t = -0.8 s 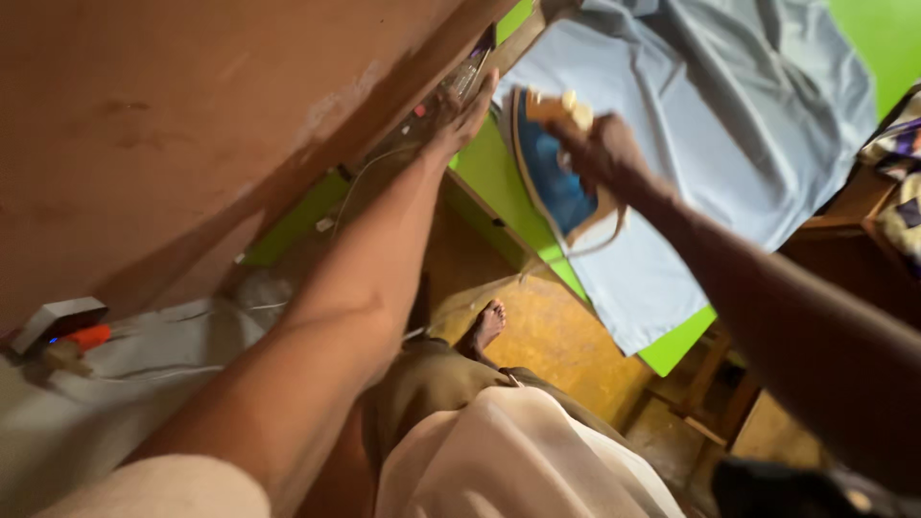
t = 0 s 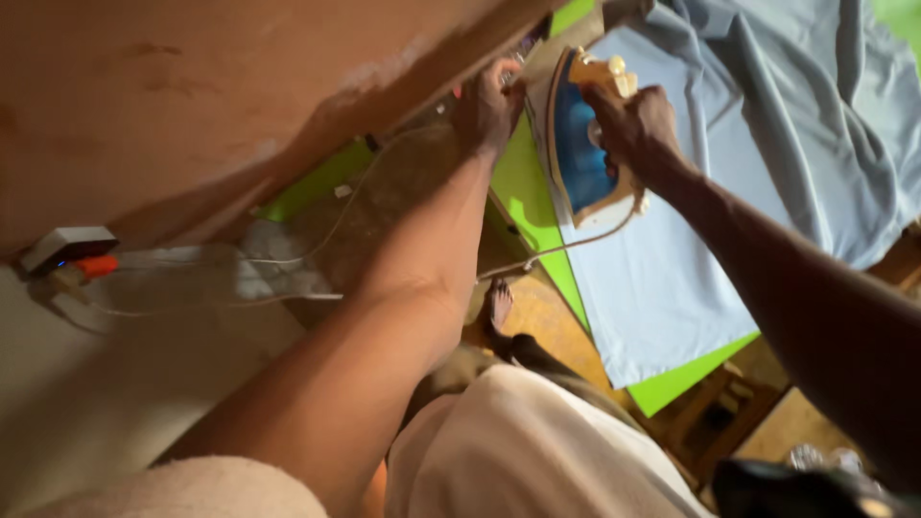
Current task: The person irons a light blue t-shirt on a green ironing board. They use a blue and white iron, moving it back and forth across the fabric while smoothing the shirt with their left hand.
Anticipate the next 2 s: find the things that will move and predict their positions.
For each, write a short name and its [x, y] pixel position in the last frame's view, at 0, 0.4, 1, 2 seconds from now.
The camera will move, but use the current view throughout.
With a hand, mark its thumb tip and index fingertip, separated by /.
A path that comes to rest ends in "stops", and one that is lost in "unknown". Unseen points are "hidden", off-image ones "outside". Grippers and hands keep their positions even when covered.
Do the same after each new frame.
blue and white iron: [590, 141] [578, 160] [612, 253] [656, 341]
right hand: [586, 98]/[591, 130] [579, 146]/[576, 136] [608, 218]/[619, 261] [689, 303]/[667, 349]

